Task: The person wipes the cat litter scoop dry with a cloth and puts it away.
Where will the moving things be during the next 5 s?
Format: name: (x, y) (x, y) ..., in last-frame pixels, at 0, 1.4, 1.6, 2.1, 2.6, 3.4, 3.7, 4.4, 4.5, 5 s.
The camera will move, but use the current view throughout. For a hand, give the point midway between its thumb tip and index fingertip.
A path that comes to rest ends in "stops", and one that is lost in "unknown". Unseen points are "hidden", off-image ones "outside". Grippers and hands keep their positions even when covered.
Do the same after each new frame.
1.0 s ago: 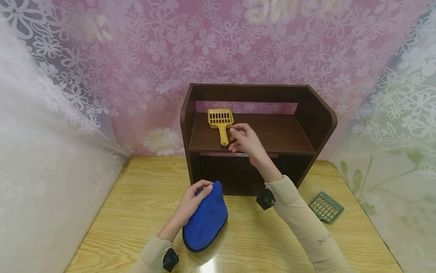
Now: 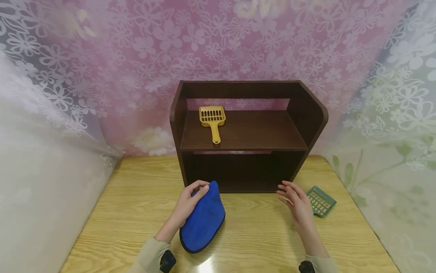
green litter scoop: (319, 204) (317, 206) (318, 208) (307, 208) (302, 211) (284, 208) (276, 206) (256, 195) (253, 195) (243, 194)
left hand: (214, 186) (214, 188) (213, 189) (215, 188) (219, 189) (220, 192) (222, 192) (220, 191) (219, 190) (214, 187)
right hand: (289, 184) (312, 213) (318, 216) (316, 218) (313, 222) (295, 221) (291, 221) (274, 208) (272, 209) (265, 206)

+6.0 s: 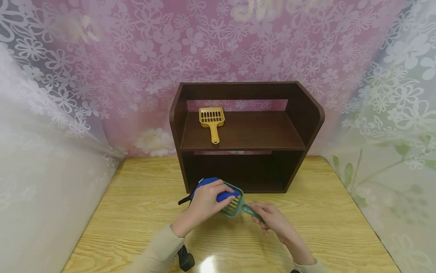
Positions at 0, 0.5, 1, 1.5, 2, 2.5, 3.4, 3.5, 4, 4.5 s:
blue cleaning cloth: (211, 185) (206, 184) (194, 211) (202, 211) (198, 191) (197, 187) (199, 217) (197, 221) (197, 227) (198, 208)
green litter scoop: (236, 205) (234, 205) (232, 199) (230, 202) (233, 206) (231, 203) (232, 201) (233, 202) (236, 197) (231, 194)
left hand: (238, 195) (233, 192) (217, 183) (224, 182) (235, 195) (232, 190) (222, 189) (222, 192) (226, 199) (235, 205)

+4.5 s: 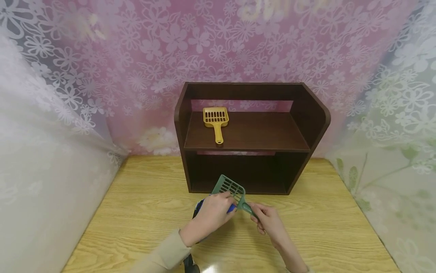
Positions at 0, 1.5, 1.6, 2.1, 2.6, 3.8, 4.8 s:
blue cleaning cloth: (200, 208) (229, 190) (207, 185) (220, 183) (220, 183) (204, 212) (227, 227)
green litter scoop: (234, 194) (237, 203) (240, 204) (239, 202) (240, 201) (243, 192) (247, 182)
left hand: (238, 206) (239, 189) (242, 194) (235, 191) (238, 196) (219, 179) (245, 200)
right hand: (253, 206) (256, 213) (255, 213) (258, 212) (259, 212) (265, 209) (264, 201)

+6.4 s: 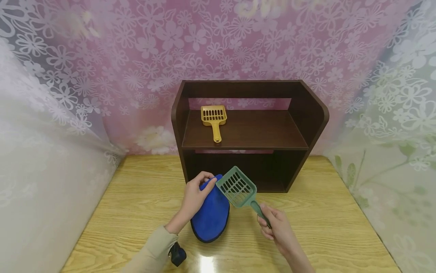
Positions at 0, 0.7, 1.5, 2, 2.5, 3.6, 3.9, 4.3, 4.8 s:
blue cleaning cloth: (211, 214) (209, 221) (198, 212) (201, 219) (191, 214) (198, 210) (210, 215) (199, 210) (208, 196)
green litter scoop: (240, 191) (230, 199) (230, 213) (219, 219) (228, 218) (225, 219) (217, 228) (234, 209) (235, 204)
left hand: (220, 179) (219, 181) (220, 182) (231, 194) (219, 189) (227, 194) (233, 204) (222, 183) (223, 183)
right hand: (266, 211) (258, 214) (259, 220) (248, 222) (257, 221) (255, 220) (248, 226) (263, 217) (265, 214)

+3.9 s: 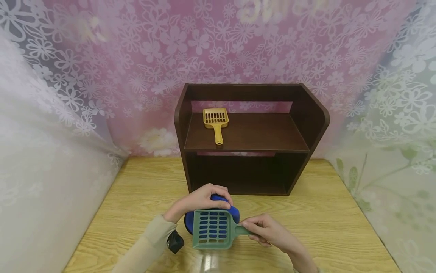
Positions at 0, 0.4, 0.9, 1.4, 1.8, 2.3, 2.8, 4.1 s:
blue cleaning cloth: (211, 216) (200, 211) (210, 197) (208, 188) (209, 187) (216, 183) (201, 210) (204, 221)
green litter scoop: (219, 229) (236, 210) (236, 206) (241, 206) (240, 204) (242, 201) (249, 195) (258, 141)
left hand: (234, 205) (224, 184) (225, 185) (241, 202) (238, 198) (231, 193) (221, 183) (222, 194)
right hand: (249, 228) (264, 218) (266, 216) (260, 214) (262, 215) (266, 214) (271, 209) (277, 162)

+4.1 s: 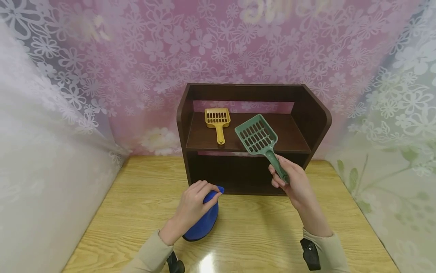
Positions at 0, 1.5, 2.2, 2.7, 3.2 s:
blue cleaning cloth: (205, 220) (204, 222) (201, 221) (188, 220) (169, 214)
green litter scoop: (260, 141) (256, 123) stops
left hand: (224, 193) (222, 196) (217, 193) (202, 192) (179, 185)
right hand: (279, 162) (263, 132) (262, 132) (260, 132) (273, 132)

